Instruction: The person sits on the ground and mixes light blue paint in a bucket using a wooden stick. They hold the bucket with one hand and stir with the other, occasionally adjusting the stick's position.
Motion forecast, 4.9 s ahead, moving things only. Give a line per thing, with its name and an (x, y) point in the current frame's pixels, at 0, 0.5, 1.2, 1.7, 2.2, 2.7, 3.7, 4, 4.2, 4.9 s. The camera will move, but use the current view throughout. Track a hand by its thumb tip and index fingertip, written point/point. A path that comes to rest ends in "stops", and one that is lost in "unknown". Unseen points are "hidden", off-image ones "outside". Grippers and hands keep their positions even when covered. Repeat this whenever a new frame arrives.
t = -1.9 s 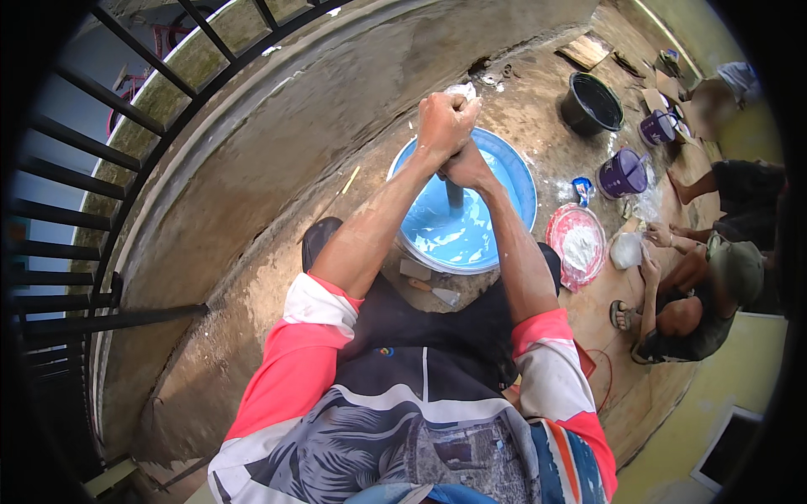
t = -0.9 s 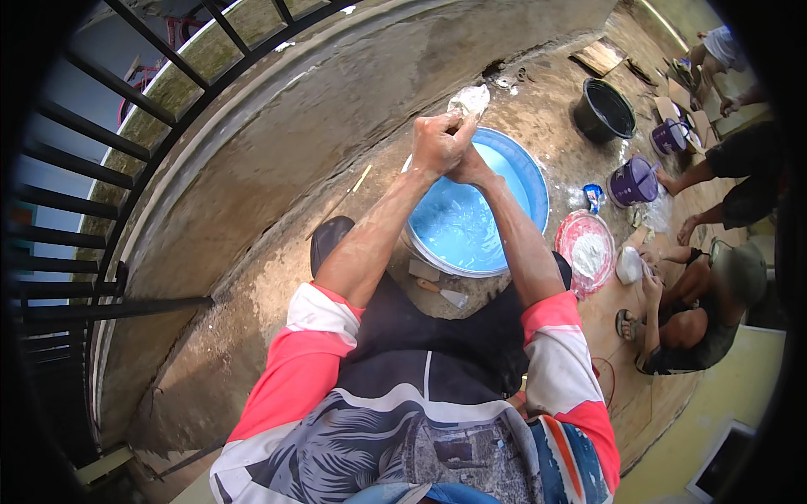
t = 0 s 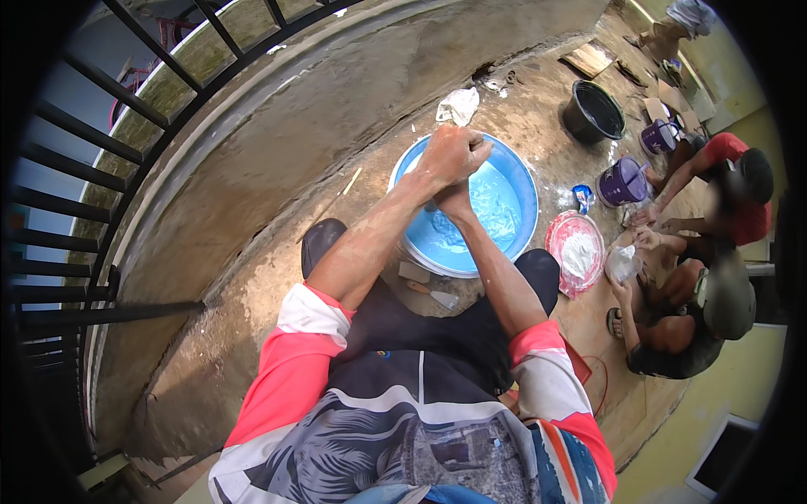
bamboo stirring stick: (456, 180) (441, 181) (448, 184) (471, 193) (465, 191) (452, 177) (467, 173) (490, 184) (482, 197) (500, 177)
left hand: (492, 146)/(471, 152) (450, 149)/(439, 166) (464, 151)/(452, 169) (493, 165)/(477, 175) (494, 160)/(475, 170) (481, 141)/(460, 155) (503, 140)/(486, 148) (519, 163)/(501, 170) (455, 130)/(451, 128) (404, 143)/(406, 154)
right hand: (422, 169)/(433, 146) (419, 181)/(419, 169) (426, 189)/(427, 171) (435, 190)/(444, 165) (429, 186)/(440, 162) (420, 173)/(429, 154) (423, 161)/(439, 136) (455, 175)/(471, 152) (459, 184)/(470, 186) (483, 163)/(494, 162)

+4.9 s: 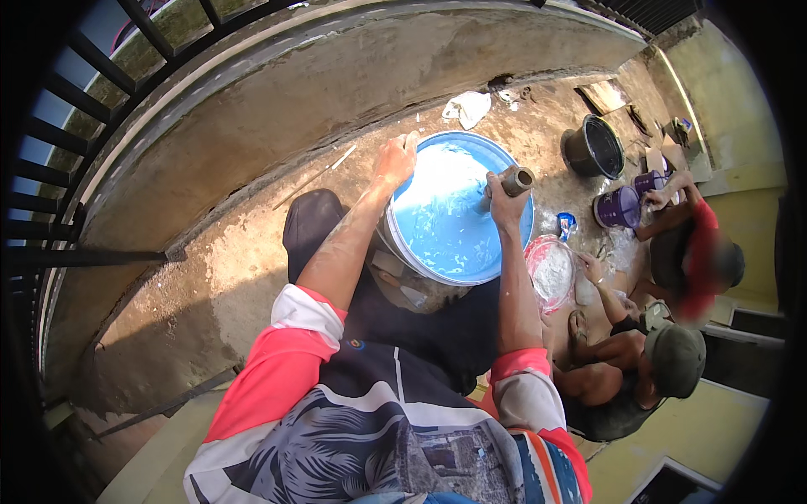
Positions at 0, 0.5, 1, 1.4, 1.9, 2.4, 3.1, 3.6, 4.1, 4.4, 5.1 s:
bamboo stirring stick: (501, 192) (517, 208) (471, 183) (495, 201) (535, 177) (498, 200) (496, 169) (475, 206) (522, 186) (493, 186) (507, 209)
right hand: (488, 174)/(498, 175) (571, 172)/(580, 184) (470, 161)/(483, 171) (484, 174)/(497, 176) (565, 142)/(578, 161) (484, 183)/(497, 182) (512, 141)/(524, 151) (465, 188)/(477, 188) (541, 154)/(551, 167) (483, 170)/(494, 174) (527, 166)/(540, 184)

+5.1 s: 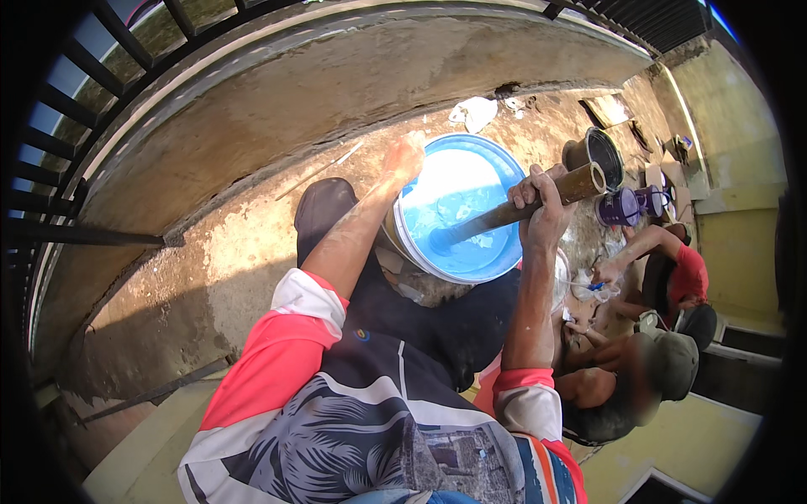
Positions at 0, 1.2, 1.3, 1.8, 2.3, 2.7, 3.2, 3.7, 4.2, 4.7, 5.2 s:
bamboo stirring stick: (514, 210) (528, 211) (518, 204) (466, 192) (534, 210) (519, 188) (497, 216) (507, 197) (485, 213) (531, 234) (467, 197)
right hand: (536, 170)/(547, 189) (557, 177)/(569, 192) (536, 176)/(550, 187) (451, 180)/(464, 180) (544, 169)/(558, 178) (517, 168)/(528, 174) (489, 196)/(504, 198) (535, 168)/(545, 185) (472, 197)/(485, 202) (564, 204)/(577, 216) (454, 184)/(464, 189)

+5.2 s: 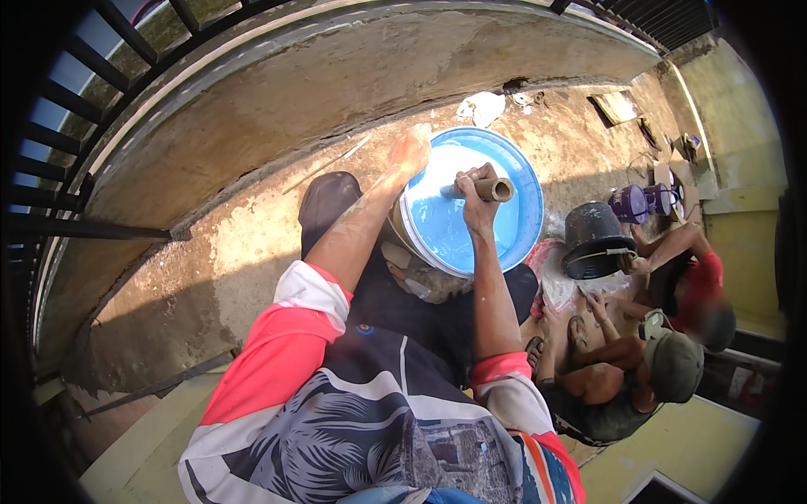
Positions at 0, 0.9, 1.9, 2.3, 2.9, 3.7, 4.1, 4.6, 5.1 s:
bamboo stirring stick: (473, 190) (528, 196) (529, 222) (486, 186) (503, 208) (496, 194) (521, 214) (513, 187) (488, 215)
right hand: (459, 177)/(470, 182) (529, 176)/(543, 187) (549, 184)/(560, 198) (493, 166)/(507, 175) (481, 198)/(496, 196) (485, 178)/(497, 184) (525, 181)/(539, 189) (494, 174)/(510, 184) (469, 203)/(484, 206)

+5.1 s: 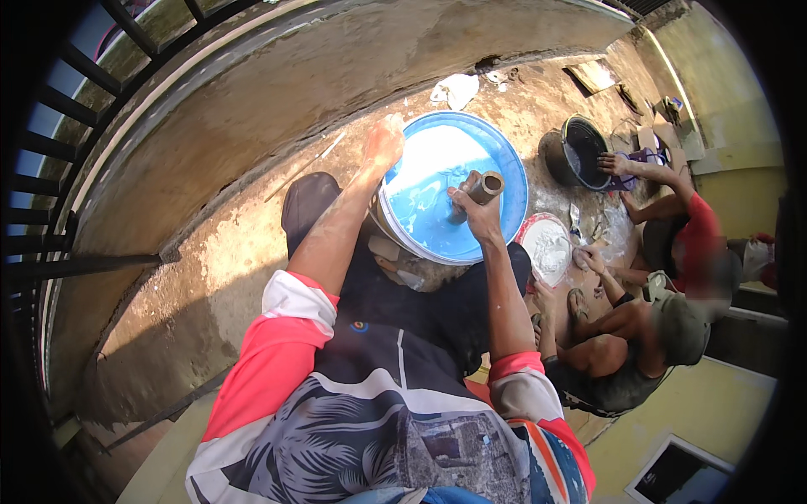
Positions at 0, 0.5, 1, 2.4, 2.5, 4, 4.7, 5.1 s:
bamboo stirring stick: (472, 199) (515, 194) (483, 185) (485, 205) (491, 204) (494, 171) (545, 191) (499, 157)
right hand: (451, 189)/(467, 191) (519, 169)/(539, 181) (468, 170)/(482, 172) (470, 179)/(488, 185) (481, 175)/(499, 182) (496, 147)/(510, 160) (581, 139)/(594, 163) (486, 135)/(502, 148)

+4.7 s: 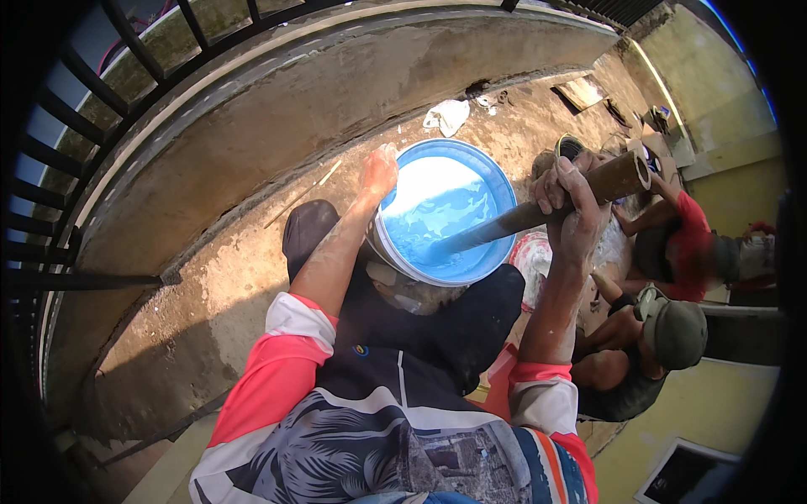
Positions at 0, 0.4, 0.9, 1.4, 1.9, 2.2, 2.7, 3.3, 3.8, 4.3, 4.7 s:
bamboo stirring stick: (530, 213) (487, 182) (487, 216) (504, 183) (456, 198) (520, 220) (482, 180) (513, 225) (470, 178) (493, 205) (519, 186)
right hand: (562, 162)/(575, 182) (474, 162)/(490, 174) (474, 198)/(489, 200) (520, 153)/(536, 168) (440, 181)/(455, 184) (531, 176)/(548, 184) (467, 164)/(481, 172) (541, 183)/(552, 196) (462, 157)/(473, 165) (488, 166)/(502, 177) (531, 152)/(548, 165)

